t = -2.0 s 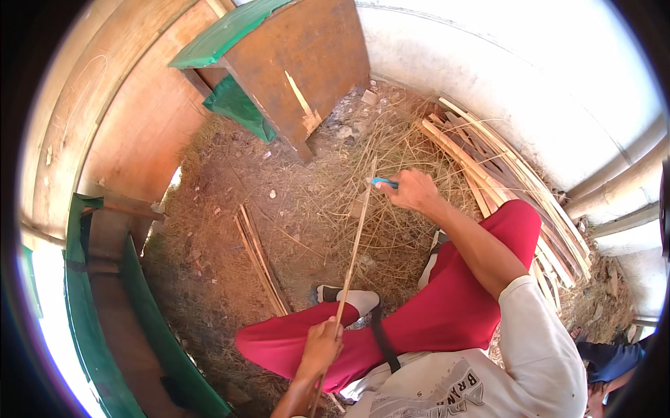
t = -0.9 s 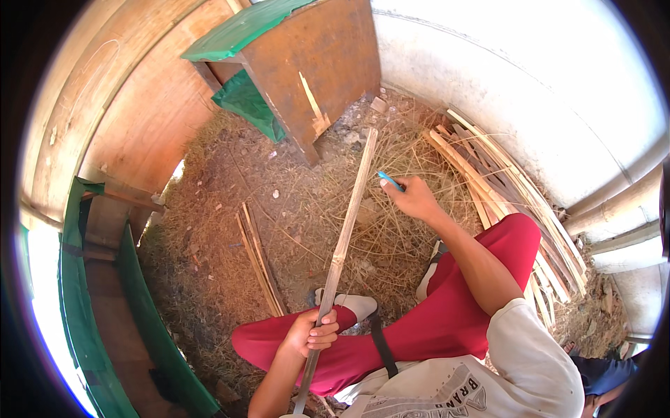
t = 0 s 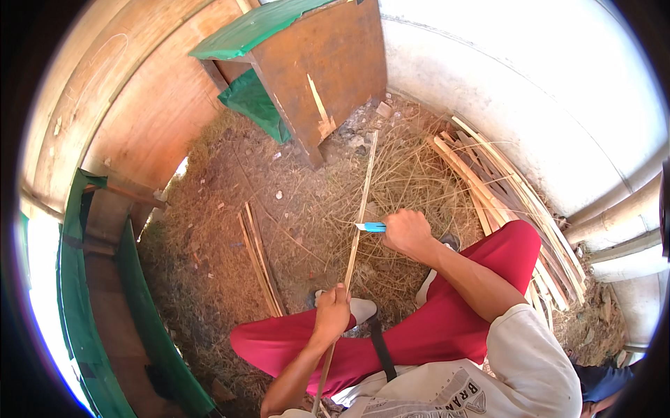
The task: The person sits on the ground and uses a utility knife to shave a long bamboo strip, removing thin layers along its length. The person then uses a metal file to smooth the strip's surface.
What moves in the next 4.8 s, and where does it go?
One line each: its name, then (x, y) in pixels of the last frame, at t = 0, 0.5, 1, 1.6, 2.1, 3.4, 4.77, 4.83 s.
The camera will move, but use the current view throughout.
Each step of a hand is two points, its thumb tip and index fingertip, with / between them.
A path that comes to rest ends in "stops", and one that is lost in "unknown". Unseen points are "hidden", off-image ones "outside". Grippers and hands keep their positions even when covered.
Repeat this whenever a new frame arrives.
long bamboo strip: (352, 261) (356, 286) (341, 302) (350, 260) (354, 280) (339, 256) (349, 253) (350, 251)
blue utility knife: (383, 227) (392, 215) (408, 193) (380, 231) (386, 226) (393, 201) (382, 238) (384, 237)
left hand: (340, 283)/(348, 301) (344, 311)/(350, 331) (320, 338)/(326, 358) (340, 281)/(348, 298) (343, 306)/(347, 322) (325, 278)/(337, 286) (332, 286)/(346, 301) (332, 284)/(346, 302)
right hand: (387, 232)/(394, 231) (400, 213)/(402, 217) (414, 202)/(417, 201) (389, 235)/(391, 235) (390, 225)/(395, 228) (396, 209)/(398, 207) (380, 240)/(385, 236) (382, 241)/(388, 237)

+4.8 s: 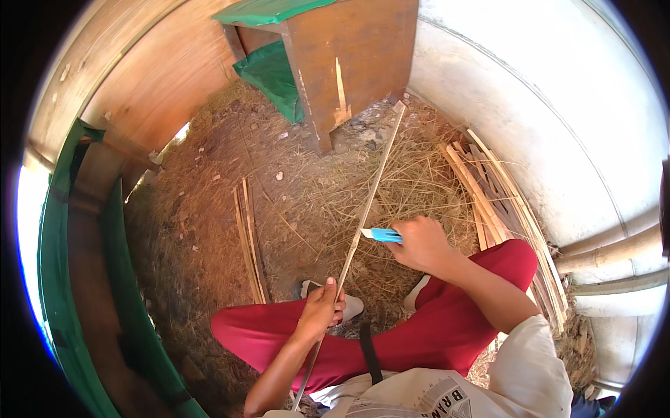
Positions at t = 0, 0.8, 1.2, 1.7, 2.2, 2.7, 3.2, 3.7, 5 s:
long bamboo strip: (354, 245) (359, 248) (356, 267) (353, 294) (339, 280) (362, 259) (354, 277) (352, 302) (353, 264)
blue utility knife: (393, 236) (384, 227) (385, 226) (409, 201) (399, 193) (390, 236) (387, 227) (407, 210) (380, 232)
left hand: (331, 277)/(341, 297) (345, 271)/(353, 296) (349, 276)/(351, 304) (335, 316)/(334, 344) (321, 304)/(326, 331) (348, 275)/(352, 302) (344, 288)/(343, 316) (333, 329)/(329, 358) (348, 284)/(347, 300)
right hand: (390, 239)/(396, 236) (389, 231)/(393, 232) (389, 226)/(394, 230) (413, 201)/(415, 202) (404, 205)/(407, 203) (398, 242)/(400, 241) (389, 231)/(393, 232) (412, 213)/(415, 215) (386, 233)/(389, 234)

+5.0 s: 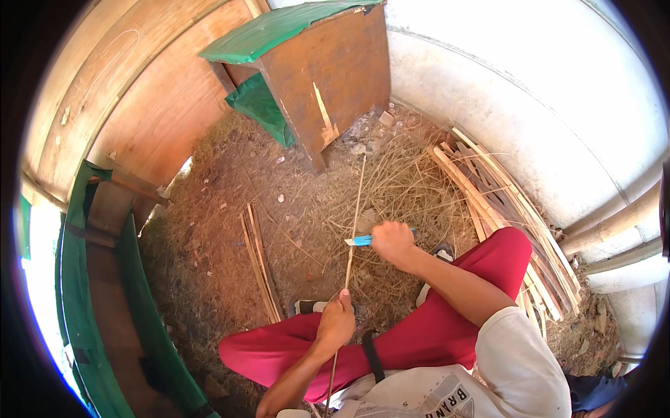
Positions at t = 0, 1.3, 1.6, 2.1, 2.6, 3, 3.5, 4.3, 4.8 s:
long bamboo strip: (349, 272) (330, 278) (330, 278) (335, 264) (348, 282) (342, 306) (330, 296) (345, 272) (322, 302)
blue utility knife: (373, 239) (386, 197) (396, 199) (371, 234) (382, 219) (387, 218) (388, 208) (371, 239) (413, 196)
left hand: (345, 290)/(348, 305) (310, 308)/(332, 329) (315, 298)/(335, 314) (324, 283)/(332, 299) (337, 300)/(343, 316) (330, 329)/(334, 347) (311, 312)/(321, 338) (338, 285)/(342, 311) (299, 326)/(309, 353)
right hand: (379, 239)/(383, 241) (380, 208)/(391, 209) (372, 186)/(387, 199) (376, 240)/(379, 238) (386, 221)/(389, 222) (391, 218)/(394, 219) (392, 216)/(396, 214) (376, 236)/(379, 236) (413, 202)/(417, 204)

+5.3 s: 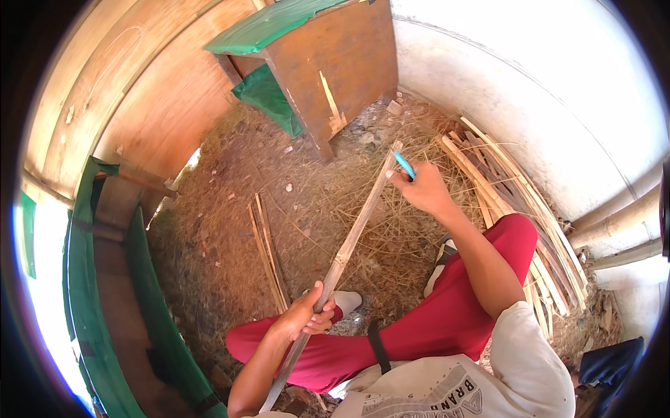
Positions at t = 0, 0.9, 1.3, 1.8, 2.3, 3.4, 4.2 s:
long bamboo strip: (338, 265) (349, 250) (350, 248) (356, 238) (350, 234) (359, 265) (330, 280)
blue utility knife: (409, 170) (398, 185) (397, 185) (396, 189) (382, 217) (396, 204) (406, 186)
left hand: (319, 279)/(324, 309) (330, 263)/(337, 296) (331, 264)/(338, 296) (342, 265)/(346, 290) (348, 261)/(350, 276) (356, 281)/(354, 302) (326, 315)/(318, 329)
right hand: (390, 178)/(408, 189) (382, 196)/(398, 200) (381, 195)/(398, 200) (382, 200)/(398, 202) (384, 224)/(390, 222) (398, 203)/(402, 206) (408, 193)/(412, 193)

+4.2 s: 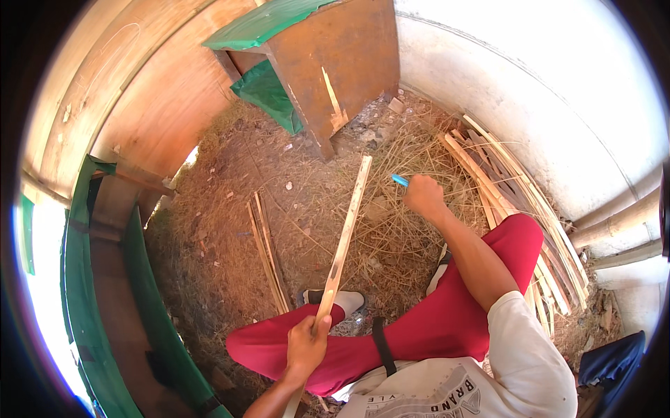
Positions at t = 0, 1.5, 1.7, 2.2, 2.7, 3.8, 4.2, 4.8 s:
long bamboo strip: (333, 282) (356, 285) (353, 301) (327, 278) (353, 255) (360, 297) (330, 273) (343, 251)
blue utility knife: (408, 185) (395, 209) (406, 197) (380, 204) (379, 230) (423, 193) (399, 199) (379, 220)
left hand: (329, 318)/(321, 332) (349, 306)/(350, 330) (340, 329)/(339, 354) (320, 299)/(325, 324) (350, 272)/(349, 292) (339, 338)/(340, 358) (308, 296)/(331, 320) (330, 266)/(340, 284)
right hand: (411, 192)/(414, 193) (401, 203)/(405, 207) (411, 195)/(414, 199) (385, 215)/(388, 212) (385, 230)/(391, 230) (424, 195)/(426, 197) (400, 204)/(406, 203) (376, 227)/(384, 223)

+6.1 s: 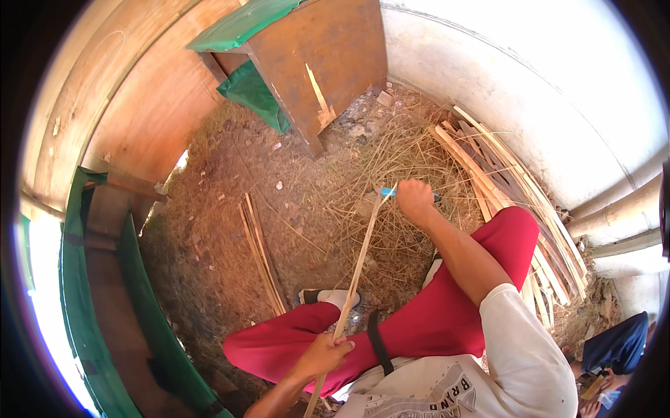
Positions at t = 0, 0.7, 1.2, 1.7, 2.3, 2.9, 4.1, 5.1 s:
long bamboo strip: (350, 297) (330, 281) (352, 286) (347, 286) (335, 254) (340, 255) (349, 295) (335, 260)
blue utility knife: (401, 193) (393, 178) (394, 169) (392, 167) (365, 231) (367, 226) (399, 193) (366, 207)
left hand: (354, 342)/(338, 351) (343, 314)/(328, 321) (363, 316)/(347, 321) (359, 320)/(340, 325) (343, 279)/(333, 301) (337, 272)/(341, 284) (338, 326)/(339, 333) (333, 291)/(331, 306)
right hand: (401, 191)/(406, 195) (389, 189)/(400, 189) (386, 179)/(397, 182) (386, 178)/(397, 182) (370, 238)/(374, 234) (376, 233)/(379, 230) (399, 193)/(402, 197) (370, 215)/(374, 212)

